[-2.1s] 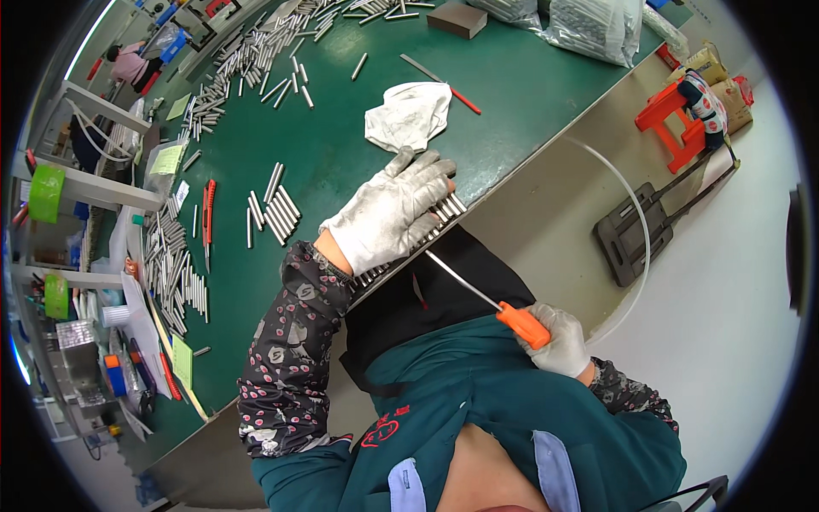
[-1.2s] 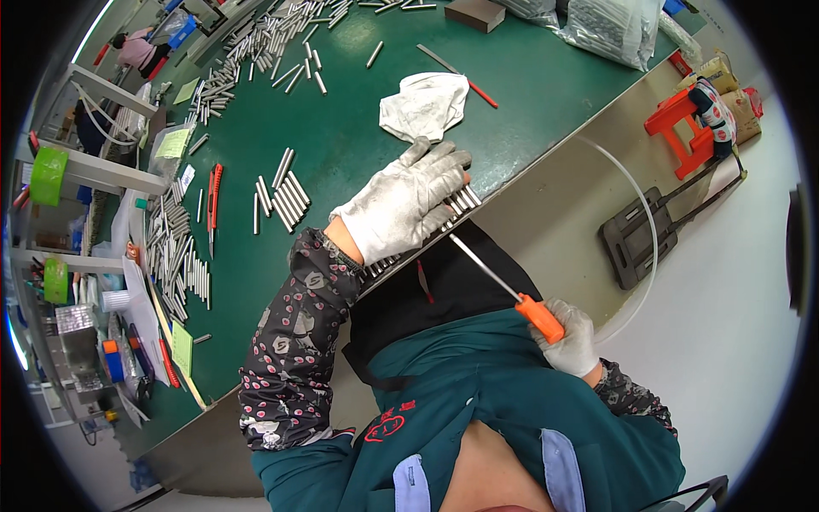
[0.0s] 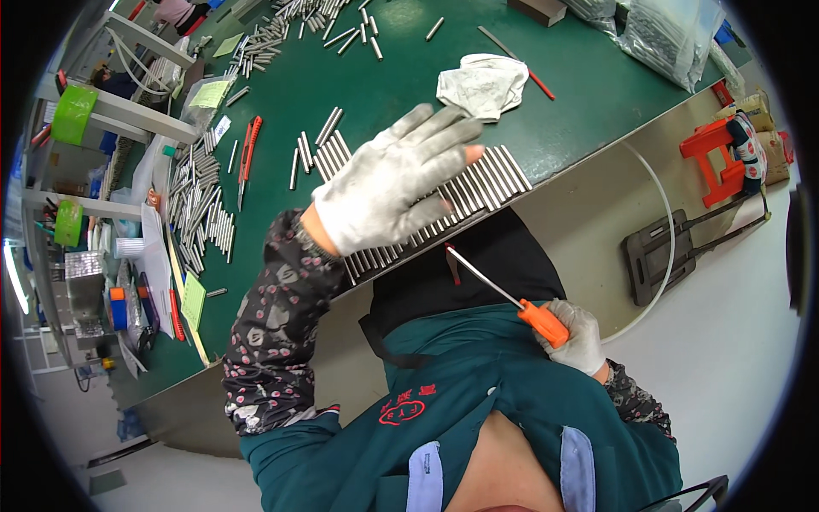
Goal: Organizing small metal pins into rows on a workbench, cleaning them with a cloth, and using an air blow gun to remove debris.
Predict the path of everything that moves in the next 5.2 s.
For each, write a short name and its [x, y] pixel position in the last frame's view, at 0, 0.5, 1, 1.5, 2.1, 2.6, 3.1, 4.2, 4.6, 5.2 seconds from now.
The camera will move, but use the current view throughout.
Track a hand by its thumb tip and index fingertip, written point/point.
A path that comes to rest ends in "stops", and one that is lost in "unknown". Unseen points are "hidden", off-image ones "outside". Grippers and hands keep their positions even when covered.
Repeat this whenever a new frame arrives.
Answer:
orange air blow gun: [541, 321] [531, 314] [521, 320] [523, 316] [512, 320] [503, 319] [522, 319] [527, 304] [539, 302] [553, 294]
bunch of metal pins: [445, 209] [439, 214] [440, 213] [439, 211] [433, 210] [429, 209] [429, 208] [429, 211] [427, 212] [432, 209]
left hand: [456, 214]/[488, 147] [415, 284]/[440, 190] [410, 290]/[443, 189] [417, 284]/[442, 188] unknown
right hand: [539, 332]/[538, 315] [535, 330]/[530, 312] [530, 331]/[524, 309] [531, 327]/[527, 313] [521, 331]/[514, 312] [512, 333]/[505, 313] [529, 325]/[526, 313] [536, 315]/[531, 304] [540, 312]/[542, 300] [552, 310]/[554, 299]

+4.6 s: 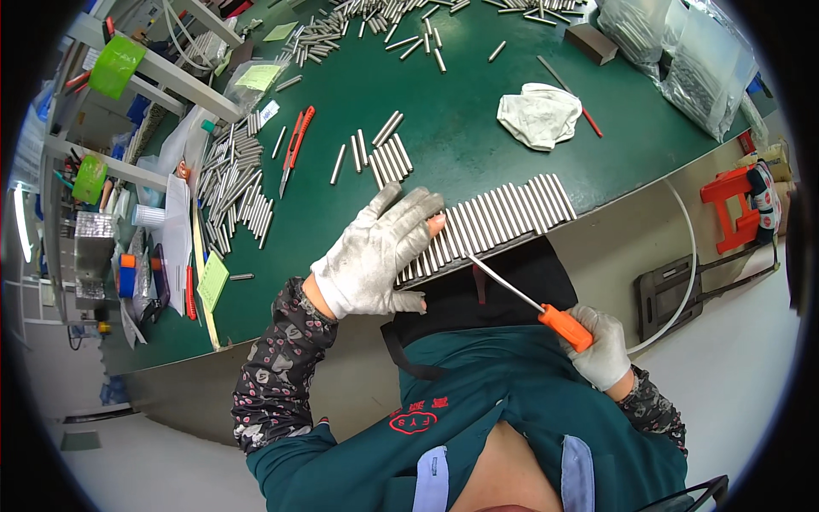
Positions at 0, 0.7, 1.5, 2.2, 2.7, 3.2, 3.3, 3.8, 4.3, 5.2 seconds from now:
orange air blow gun: [563, 326] [575, 320] [585, 324] [597, 325] [600, 325] [617, 305] [640, 267] [584, 55] [586, 73] [589, 73]
bunch of metal pins: [476, 227] [479, 224] [487, 226] [492, 228] [501, 230] [501, 223] [503, 226] [477, 227] [477, 227] [462, 236]
right hand: [562, 336]/[566, 325] [573, 336]/[576, 325] [584, 339]/[587, 326] [591, 342]/[596, 327] [599, 337]/[604, 327] [611, 318]/[618, 308] [629, 287]/[635, 267] [603, 67]/[602, 57] [605, 94]/[606, 67] [481, 240]/[477, 195]

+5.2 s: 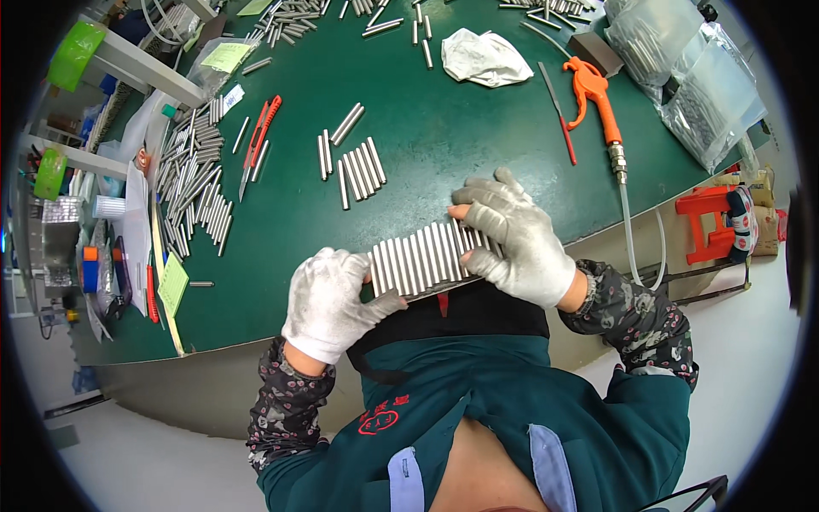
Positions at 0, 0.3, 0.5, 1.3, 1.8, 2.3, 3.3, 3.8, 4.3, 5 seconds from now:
bunch of metal pins: [435, 255] [435, 258] [440, 258] [445, 268] [452, 317] [400, 243] [358, 171] [368, 182] [378, 191] [365, 174]
left hand: [399, 301]/[365, 274] [428, 282]/[412, 251] [421, 279]/[419, 247] [444, 343]/[470, 308] [443, 307]/[475, 284] [428, 243]/[427, 207] [387, 171]/[384, 134] [395, 188]/[402, 146] [385, 174]/[392, 144] [403, 194]/[402, 144]
right hand: [456, 265]/[455, 212] [433, 267]/[409, 226] [440, 261]/[422, 231] [441, 286]/[429, 251] [450, 324]/[426, 290] [400, 230]/[345, 182] [376, 221]/[331, 135] [378, 217]/[333, 145] [381, 212]/[335, 144] [382, 209]/[337, 135]

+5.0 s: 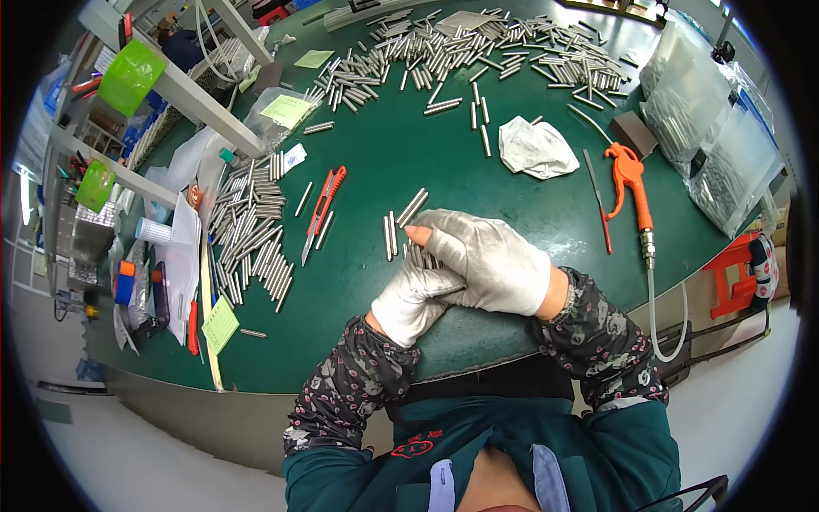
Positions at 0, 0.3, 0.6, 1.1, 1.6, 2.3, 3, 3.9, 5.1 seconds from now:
bunch of metal pins: [427, 260] [430, 242] [430, 242] [440, 250] [437, 249] [433, 243] [434, 245] [429, 241] [424, 248]
left hand: [460, 281]/[461, 232] [461, 262]/[440, 215] [468, 258]/[437, 208] [462, 264]/[443, 222] [456, 257]/[439, 226] [454, 262]/[437, 224] [456, 265]/[435, 220] [453, 265]/[436, 218] [447, 268]/[427, 225]
right hand: [440, 292]/[407, 226] [440, 283]/[422, 196] [445, 261]/[428, 217] [460, 216]/[457, 224] [456, 230]/[449, 234] [458, 225]/[447, 233] [458, 226]/[449, 234] [457, 227]/[448, 234] [456, 240]/[445, 240]

